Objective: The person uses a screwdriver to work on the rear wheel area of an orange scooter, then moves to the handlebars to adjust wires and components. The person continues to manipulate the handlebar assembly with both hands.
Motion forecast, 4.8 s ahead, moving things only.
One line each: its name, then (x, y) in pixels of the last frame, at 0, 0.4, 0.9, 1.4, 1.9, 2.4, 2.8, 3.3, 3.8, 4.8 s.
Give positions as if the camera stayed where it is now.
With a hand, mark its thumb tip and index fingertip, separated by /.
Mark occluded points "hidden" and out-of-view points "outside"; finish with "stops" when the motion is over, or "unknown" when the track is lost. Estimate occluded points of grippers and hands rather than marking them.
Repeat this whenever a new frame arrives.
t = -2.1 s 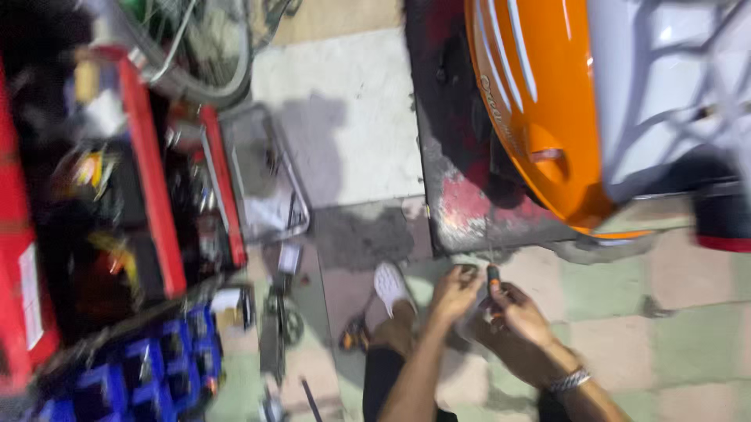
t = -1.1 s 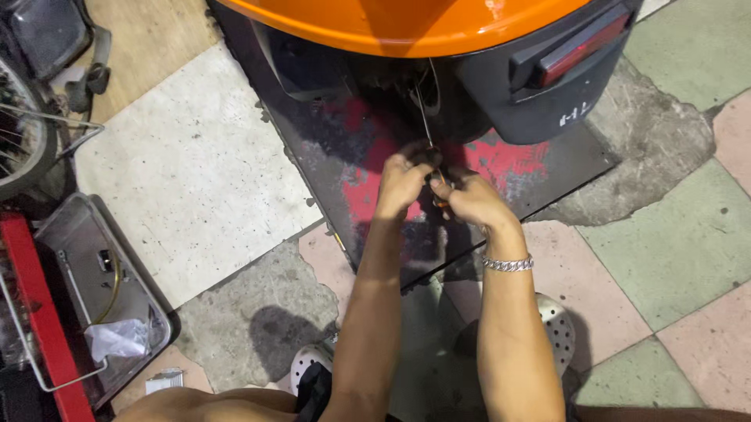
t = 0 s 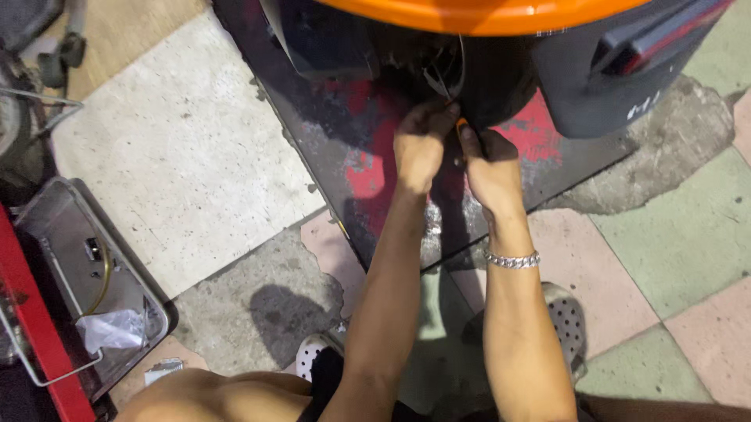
orange and black screwdriver: (458, 117) (464, 114) (468, 116) (480, 119) (501, 116) (537, 117) (560, 100) (539, 87) (542, 99) (478, 105)
left hand: (452, 107)/(450, 98) (442, 90)/(439, 91) (426, 44)/(428, 42) (432, 43)/(418, 21) (435, 17)/(433, 1) (389, 20)/outside outside (452, 15)/(456, 15) (442, 25)/(460, 31) (440, 52)/(428, 32)
right hand: (467, 129)/(462, 146) (466, 146)/(481, 146) (464, 162)/(468, 142) (476, 153)/(491, 148) (504, 171)/(507, 141) (535, 161)/(545, 138) (542, 139)/(574, 132) (519, 125)/(558, 112) (524, 135)/(565, 118) (471, 144)/(501, 131)

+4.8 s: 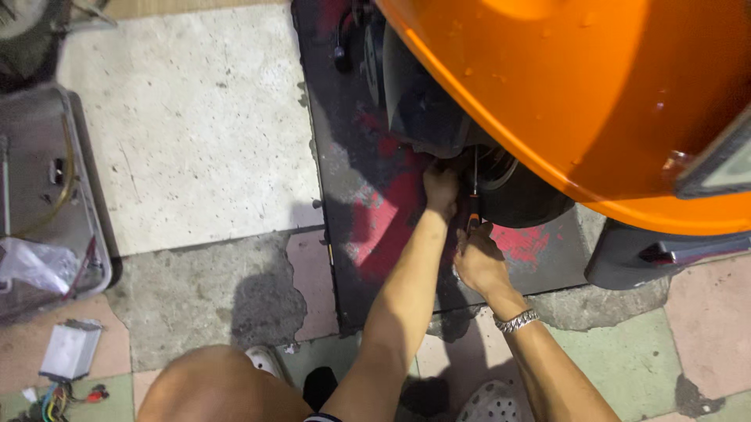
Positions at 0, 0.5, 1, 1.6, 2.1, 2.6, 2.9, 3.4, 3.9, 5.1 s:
left hand: (462, 153)/(459, 134) (456, 148)/(460, 140) (463, 156)/(463, 145) (459, 164)/(460, 157) (460, 156)/(471, 152) (444, 155)/(464, 154) (457, 155)/(467, 153) (443, 148)/(460, 140) (448, 158)/(449, 143) (464, 148)/(457, 128)
right hand: (458, 233)/(484, 232) (457, 233)/(476, 233) (461, 232)/(469, 232) (464, 238)/(472, 236) (466, 237)/(474, 236) (466, 237)/(474, 237) (468, 236)/(475, 238) (470, 236)/(476, 236) stops

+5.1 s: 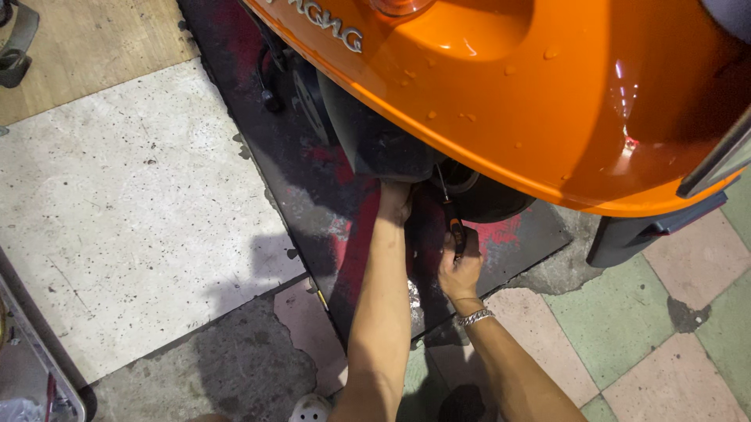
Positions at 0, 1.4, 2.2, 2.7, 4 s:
left hand: (415, 153)/(403, 136) (415, 162)/(404, 155) (417, 164)/(415, 157) (417, 162)/(413, 151) (417, 157)/(417, 145)

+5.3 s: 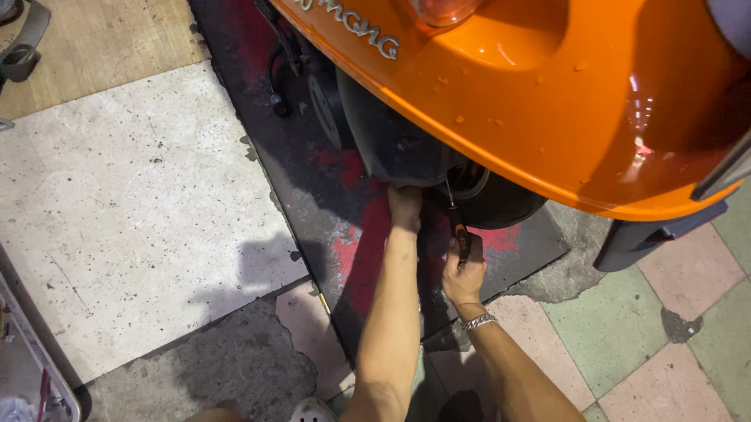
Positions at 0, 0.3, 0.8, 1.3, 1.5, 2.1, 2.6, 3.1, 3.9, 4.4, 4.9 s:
left hand: (420, 166)/(412, 151) (419, 163)/(404, 150) (433, 173)/(428, 164) (426, 169)/(421, 159) (428, 165)/(426, 161) (428, 167)/(420, 158) (435, 170)/(422, 160) (431, 173)/(421, 162) (433, 167)/(426, 161) (428, 174)/(426, 163) (432, 169)/(433, 170)
right hand: (453, 240)/(459, 236) (452, 244)/(464, 235) (439, 261)/(469, 233) (457, 277)/(459, 240) (463, 281)/(452, 242) (439, 283)/(453, 236) stops

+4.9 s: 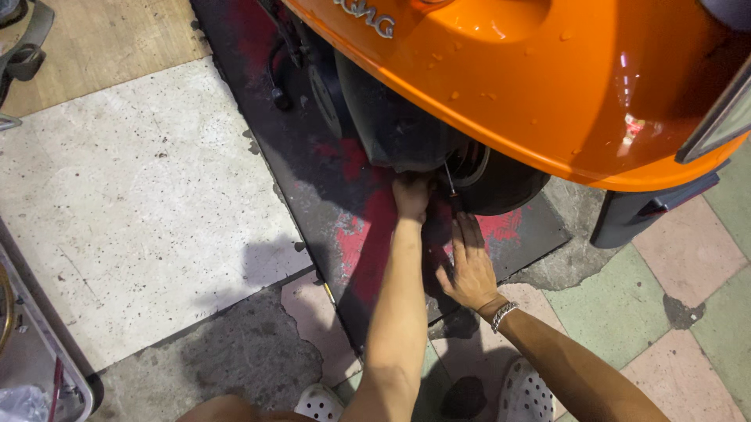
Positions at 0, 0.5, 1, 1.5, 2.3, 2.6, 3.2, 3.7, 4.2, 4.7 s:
left hand: (432, 159)/(433, 161) (429, 158)/(425, 158) (428, 163)/(431, 174) (423, 163)/(428, 155) (426, 161)/(427, 157) (432, 162)/(431, 155) (428, 163)/(426, 155) (430, 154)/(426, 145) (433, 148)/(429, 139) (434, 150)/(436, 142)

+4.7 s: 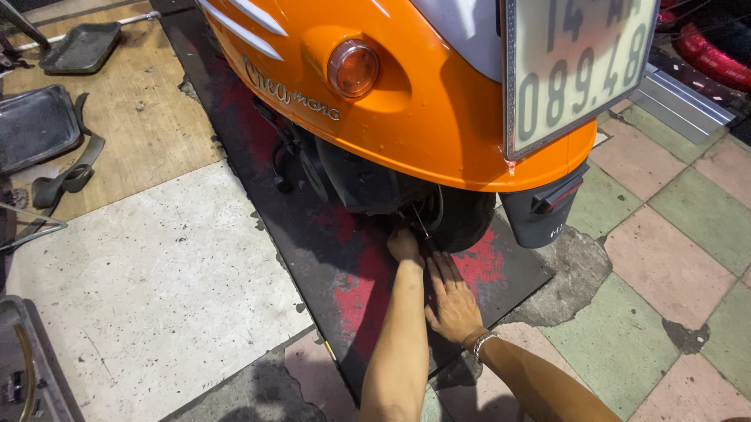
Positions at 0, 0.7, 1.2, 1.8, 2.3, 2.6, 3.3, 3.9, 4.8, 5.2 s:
left hand: (407, 209)/(409, 202) (403, 206)/(397, 196) (410, 209)/(398, 196) (409, 206)/(402, 198) (401, 213)/(397, 203) (405, 209)/(402, 205) (405, 212)/(391, 207) (402, 213)/(388, 207) (421, 204)/(414, 206) (418, 206)/(401, 216)

